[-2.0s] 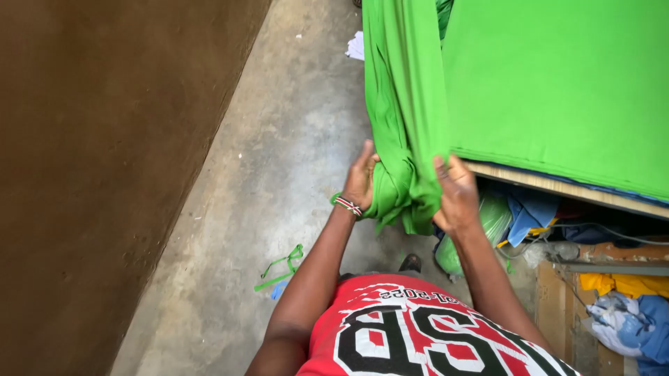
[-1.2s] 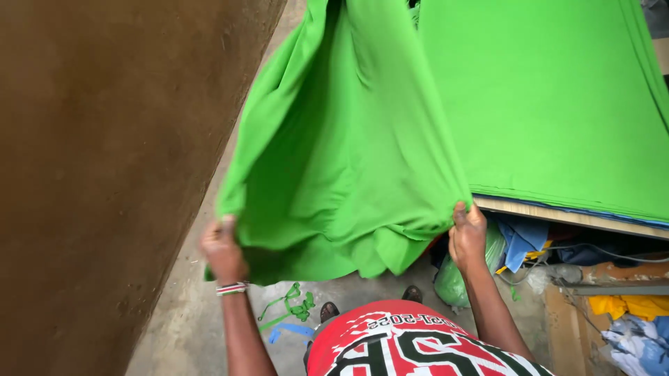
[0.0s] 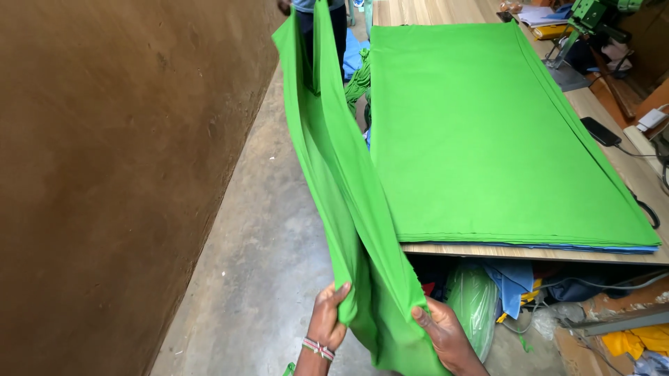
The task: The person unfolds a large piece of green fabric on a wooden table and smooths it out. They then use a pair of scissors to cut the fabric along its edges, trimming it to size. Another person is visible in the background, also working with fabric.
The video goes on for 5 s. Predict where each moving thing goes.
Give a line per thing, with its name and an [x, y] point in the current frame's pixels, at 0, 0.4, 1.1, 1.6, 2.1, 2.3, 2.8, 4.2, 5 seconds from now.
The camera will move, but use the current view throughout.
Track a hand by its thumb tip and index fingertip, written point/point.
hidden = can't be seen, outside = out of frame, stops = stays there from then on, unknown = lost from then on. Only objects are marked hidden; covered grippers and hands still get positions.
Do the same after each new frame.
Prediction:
large green fabric sheet: [340, 178] [328, 181] [341, 199] [328, 215] [318, 208] [315, 205] [293, 179] [312, 202] [310, 232]
left hand: [350, 283]/[349, 278] [361, 272]/[335, 263] [348, 305]/[347, 299] [281, 314]/[274, 332] [333, 315]/[319, 302] [300, 309]/[300, 308] [329, 312]/[314, 329] [332, 324]/[333, 318] [323, 320]/[326, 318]
right hand: [413, 311]/[399, 301] [369, 340]/[374, 347] [386, 350]/[384, 351] [458, 315]/[453, 309] [375, 335]/[385, 345] [404, 317]/[404, 315] [349, 332]/[349, 326] [339, 344]/[338, 343] [337, 335]/[336, 330]

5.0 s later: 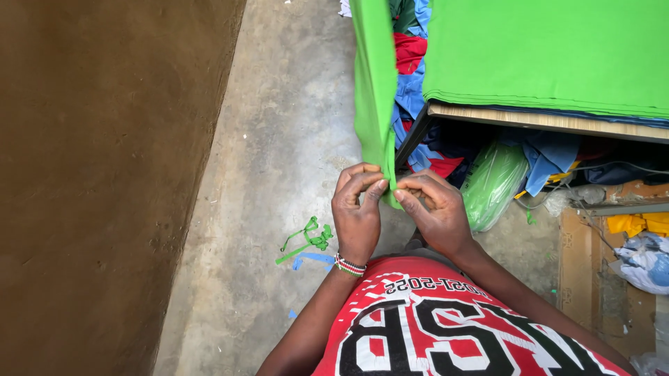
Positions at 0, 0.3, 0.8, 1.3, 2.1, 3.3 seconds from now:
large green fabric sheet: [375, 73] [370, 70] [387, 48] [393, 73] [412, 39] [418, 23]
left hand: [383, 176]/[385, 175] [381, 178]/[382, 173] [378, 193]/[379, 184] [373, 198]/[376, 190] [374, 200]/[381, 190] [362, 204]/[364, 193]
right hand: [397, 193]/[395, 187] [406, 182]/[402, 181] [396, 199]/[388, 197] [388, 209]/[387, 205] [394, 203]/[389, 206] [391, 208]/[390, 206]

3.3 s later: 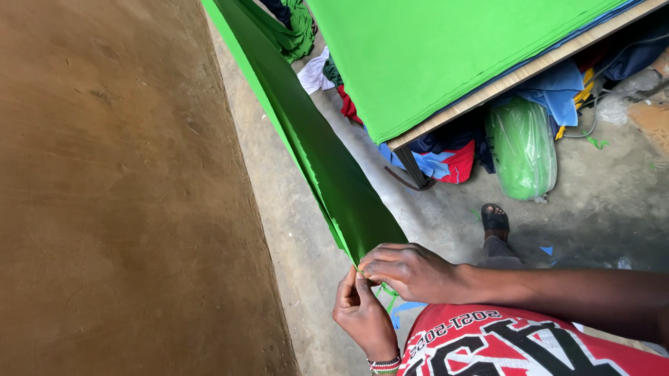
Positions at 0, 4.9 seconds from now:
large green fabric sheet: [303, 131] outside
left hand: [358, 277]/[357, 265] [339, 154]/[339, 157]
right hand: [371, 276]/[368, 276] outside

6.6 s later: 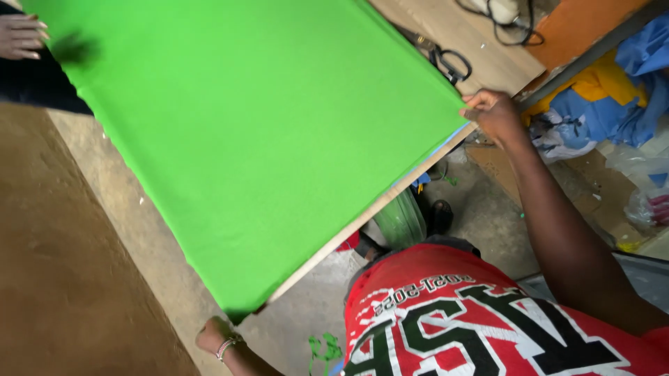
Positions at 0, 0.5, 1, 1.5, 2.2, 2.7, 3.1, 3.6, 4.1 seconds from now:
large green fabric sheet: [256, 120] [237, 124] [221, 113] [235, 99] [245, 77] [250, 54] [245, 58] stops
left hand: [221, 319]/[212, 318] [360, 156]/[327, 136] [383, 169]/[354, 142] [383, 141]/[364, 132] [367, 54]/[352, 46] [388, 45]/[364, 27] [394, 48]/[371, 26] [395, 48]/[378, 26] [402, 59]/[394, 59]
right hand: [462, 111]/[468, 108] [459, 113]/[463, 104] [428, 112]/[435, 91] [384, 68]/[388, 45] [384, 54]/[376, 40] [363, 20]/[357, 7] [360, 14]/[357, 1] [346, 8]/outside [296, 28]/outside

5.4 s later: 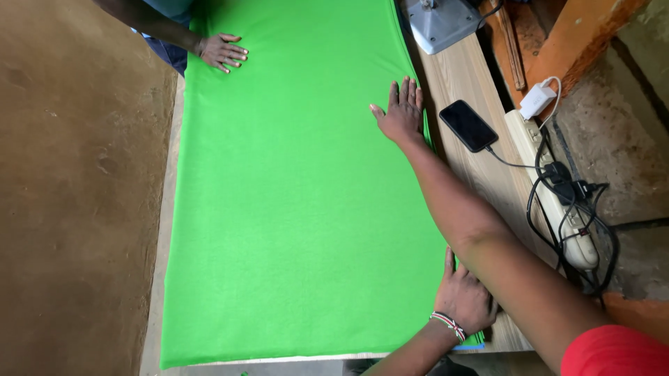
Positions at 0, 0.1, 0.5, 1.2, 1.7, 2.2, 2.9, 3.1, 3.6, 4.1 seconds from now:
large green fabric sheet: [303, 157] [303, 159] [295, 161] [276, 172] stops
left hand: [499, 298]/[500, 269] [498, 297]/[501, 272] [503, 297]/[502, 264] [483, 370]/[496, 342] [266, 275]/[252, 260] [210, 304]/[184, 299] stops
right hand: [372, 106]/[396, 82] [372, 105]/[396, 81] [363, 145]/[375, 120] [396, 214]/[401, 183] [413, 275]/[428, 245] [416, 279]/[431, 251] stops

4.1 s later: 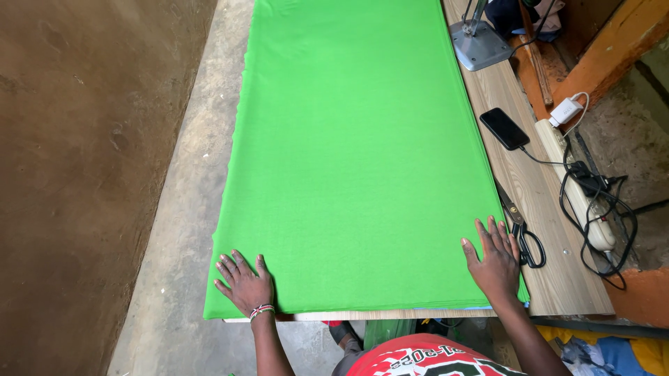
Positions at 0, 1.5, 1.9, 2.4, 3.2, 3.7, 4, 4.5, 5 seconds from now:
left hand: [259, 258]/[232, 253] [256, 258]/[226, 256] [236, 272]/[209, 279] [232, 278]/[204, 289] [233, 280]/[206, 289] [229, 287]/[200, 313] [229, 290]/[201, 317] [223, 311]/[199, 319] [228, 311]/[208, 322]

